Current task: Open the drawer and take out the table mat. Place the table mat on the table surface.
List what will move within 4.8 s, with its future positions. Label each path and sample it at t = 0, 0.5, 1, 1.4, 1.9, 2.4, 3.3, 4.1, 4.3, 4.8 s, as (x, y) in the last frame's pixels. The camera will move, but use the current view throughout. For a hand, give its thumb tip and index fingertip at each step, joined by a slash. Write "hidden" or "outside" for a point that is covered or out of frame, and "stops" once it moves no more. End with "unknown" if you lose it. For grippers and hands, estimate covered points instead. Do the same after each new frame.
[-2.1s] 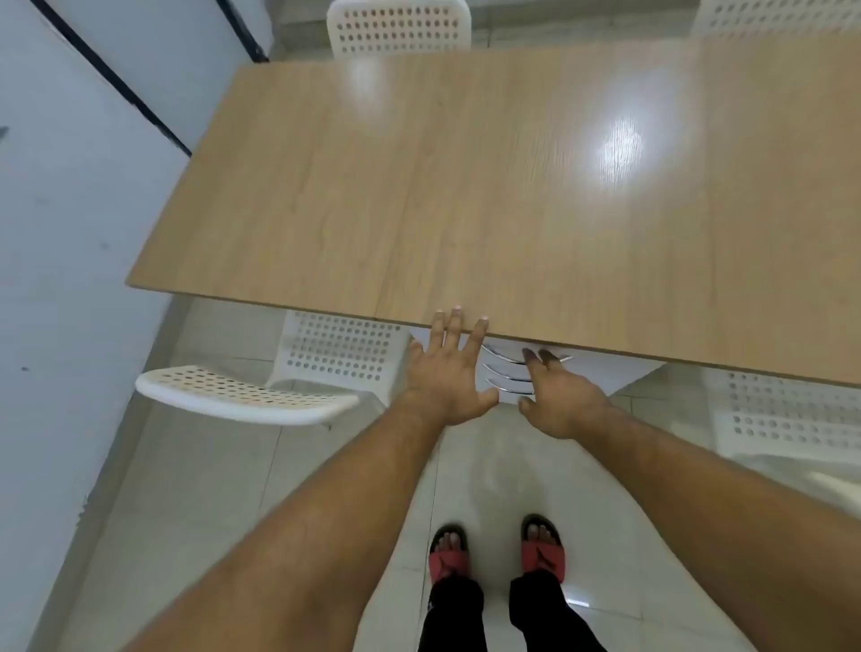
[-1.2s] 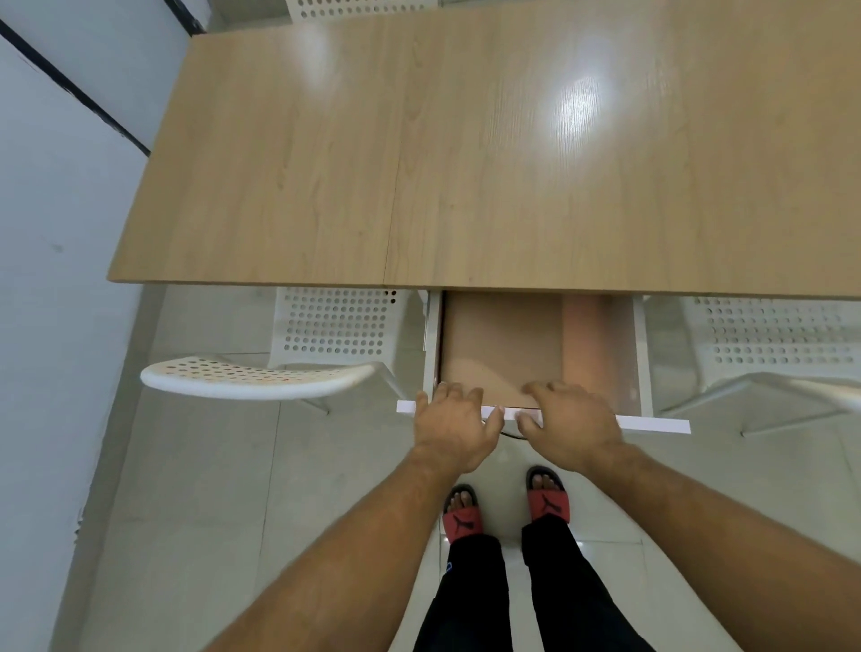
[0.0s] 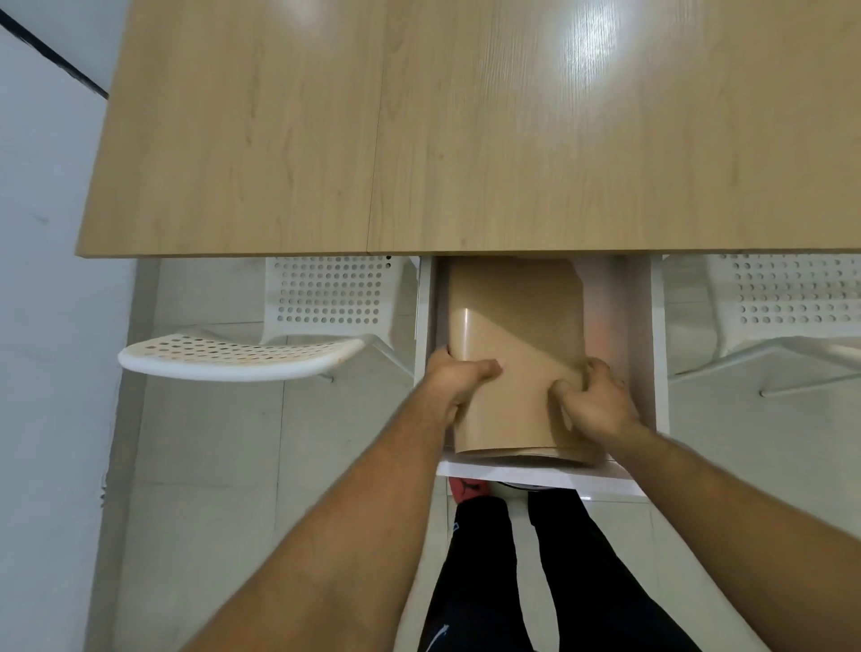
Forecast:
stack of tan table mats: (519, 360) (515, 395) (616, 279) (654, 198) (612, 99) (617, 102) (606, 72) (612, 56) stops
tan table mat: hidden hidden hidden hidden hidden hidden hidden (611, 55) (612, 58) (625, 34)
left hand: (506, 367)/(472, 358) (477, 398)/(467, 390) (514, 407)/(483, 254) (531, 230)/(542, 173) (516, 79)/(501, 112) (522, 82)/(498, 85) (562, 245)/(565, 190) (570, 218)/(572, 217) (576, 199)/(565, 205) (636, 179)/(635, 161)
right hand: (556, 377)/(584, 360) (557, 377)/(553, 374) (696, 265)/(662, 256) (755, 152)/(708, 164) (711, 160)/(707, 147) (675, 167)/(688, 143) (633, 215)/(629, 223) (629, 192)/(611, 221) (636, 189)/(611, 224) (657, 135)/(629, 146)

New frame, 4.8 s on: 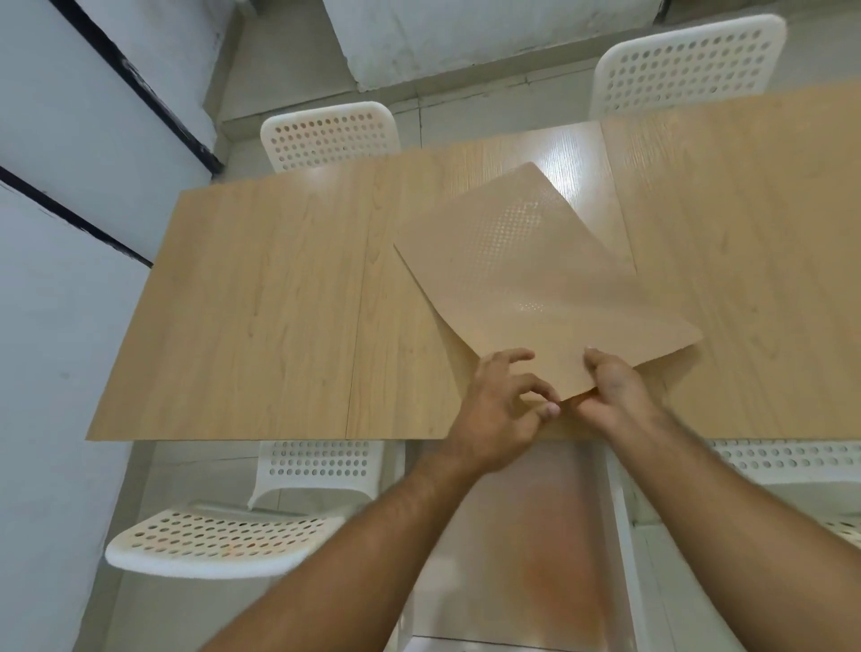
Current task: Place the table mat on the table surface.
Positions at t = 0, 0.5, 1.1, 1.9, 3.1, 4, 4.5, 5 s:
tan table mat: (538, 285) (504, 294) (679, 284) outside outside outside outside outside
left hand: (558, 407)/(557, 390) (415, 287)/(425, 298) (445, 247)/(440, 195) (830, 265)/(808, 263) (767, 326)/(712, 305) (782, 332)/(734, 305) (827, 305)/(769, 280) outside
right hand: (581, 349)/(562, 351) (587, 352)/(572, 347) outside/(843, 328) outside outside outside outside outside

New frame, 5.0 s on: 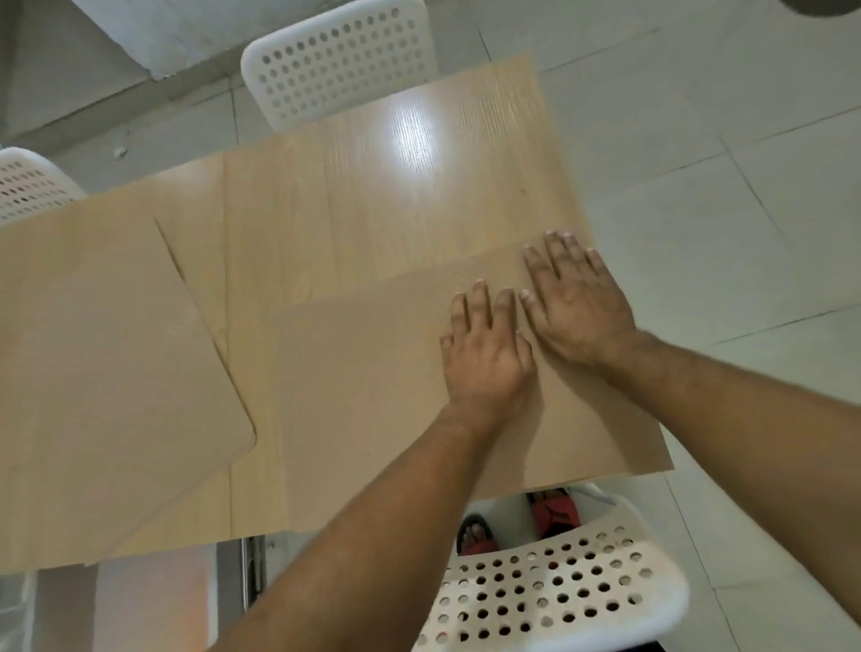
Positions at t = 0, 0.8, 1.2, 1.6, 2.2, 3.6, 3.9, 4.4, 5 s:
left hand: (517, 333)/(502, 292) (535, 405)/(512, 355) (411, 439)/(373, 385) (358, 439)/(343, 395) (345, 345)/(325, 305) (397, 339)/(352, 300) (394, 335)/(348, 297) (220, 502)/(188, 476) (104, 548)/(90, 503)
right hand: (526, 286)/(534, 243) (552, 409)/(570, 353) (525, 411)/(543, 350) (397, 417)/(404, 364) (372, 358)/(385, 310) (497, 296)/(551, 241) (466, 296)/(517, 235) (216, 481)/(226, 415) (122, 550)/(132, 493)

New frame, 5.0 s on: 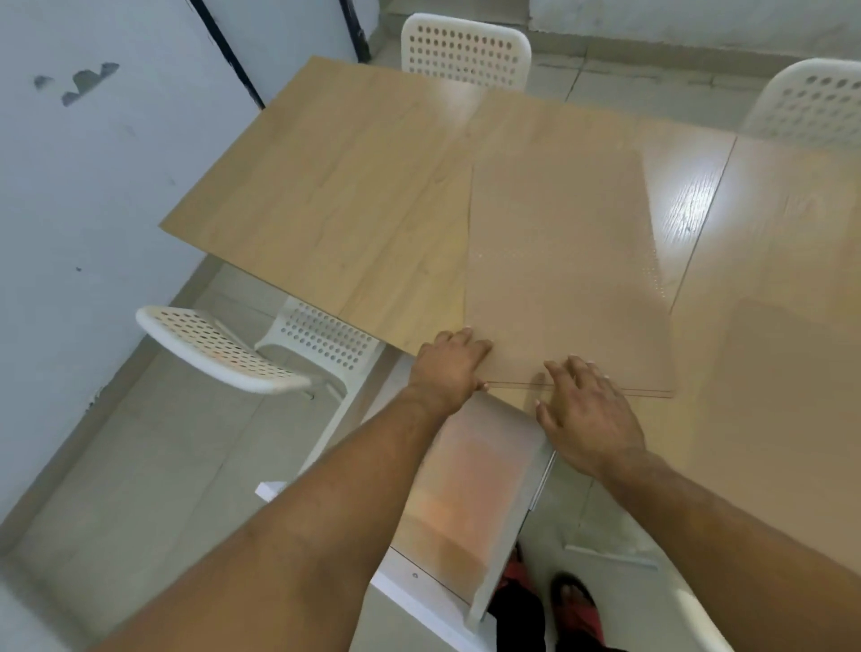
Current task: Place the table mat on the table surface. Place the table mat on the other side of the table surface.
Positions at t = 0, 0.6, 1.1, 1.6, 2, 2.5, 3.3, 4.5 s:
tan table mat: hidden (564, 266) (576, 250) (567, 253) (424, 274) (137, 389) outside (181, 209)
left hand: (485, 380)/(486, 338) (485, 348)/(483, 335) (507, 322)/(504, 314) (456, 277)/(463, 297) (304, 269)/(308, 271) outside outside (101, 178)/(104, 167)
right hand: (540, 399)/(552, 360) (531, 387)/(544, 354) (589, 284)/(555, 309) (583, 310)/(580, 299) (512, 312)/(495, 301) (215, 403)/(246, 370) (21, 382)/outside (217, 218)/(231, 213)

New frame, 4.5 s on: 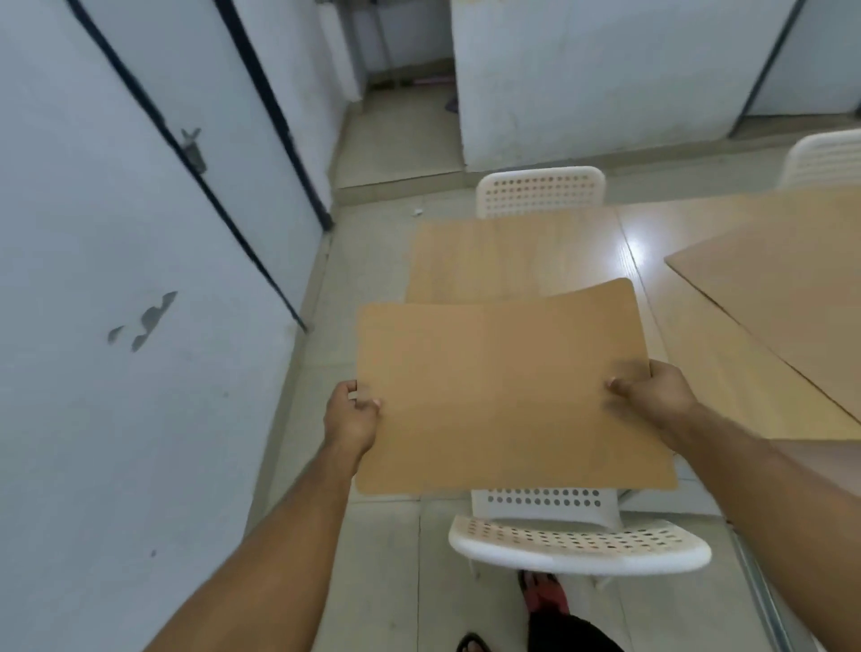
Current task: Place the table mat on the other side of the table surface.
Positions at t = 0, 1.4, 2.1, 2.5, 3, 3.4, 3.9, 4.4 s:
tan table mat: (504, 393) (511, 360) (510, 362) (508, 354) stops
left hand: (373, 398)/(363, 386) (426, 370)/(405, 356) (426, 375)/(408, 366) (487, 345)/(473, 324) (551, 347)/(544, 322) (551, 350)/(542, 321) (527, 400)/(518, 368) (474, 391)/(455, 358)
right hand: (609, 380)/(614, 371) (577, 366)/(602, 336) (578, 364)/(592, 341) (571, 336)/(586, 315) (558, 331)/(575, 308) (566, 377)/(583, 352) (566, 379)/(585, 352) (500, 374)/(513, 347)

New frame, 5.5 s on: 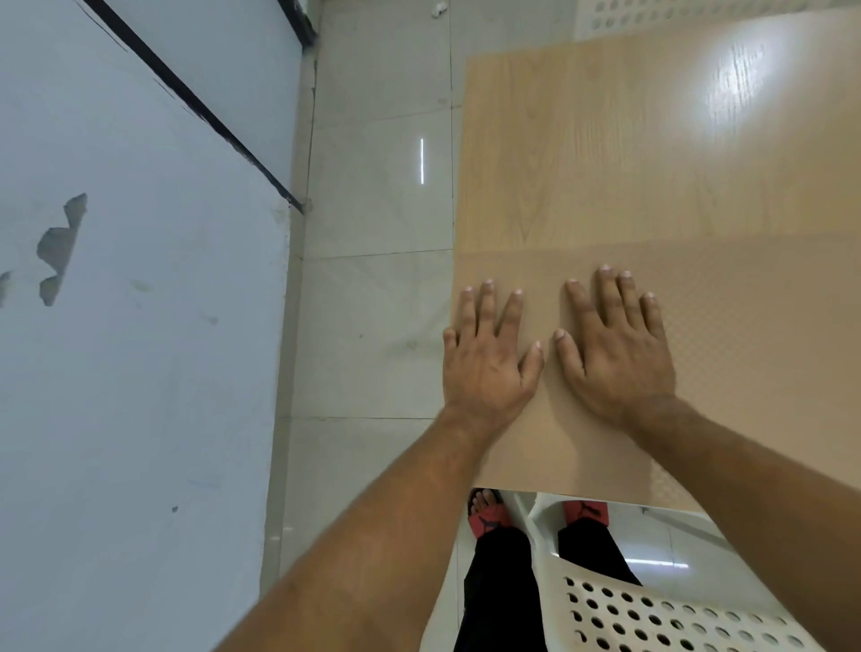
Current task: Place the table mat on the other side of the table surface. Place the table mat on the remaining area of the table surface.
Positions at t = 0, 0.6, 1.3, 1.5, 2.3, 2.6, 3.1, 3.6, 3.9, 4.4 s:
left hand: (534, 342)/(511, 292) (552, 327)/(538, 273) (576, 310)/(553, 257) (578, 308)/(554, 254) (587, 306)/(553, 255) (695, 362)/(661, 302) outside outside outside outside
right hand: (565, 332)/(584, 280) (569, 326)/(583, 278) (671, 291)/(713, 246) (731, 283)/(787, 243) (739, 389)/(795, 337) (799, 430)/(857, 376) outside outside outside outside

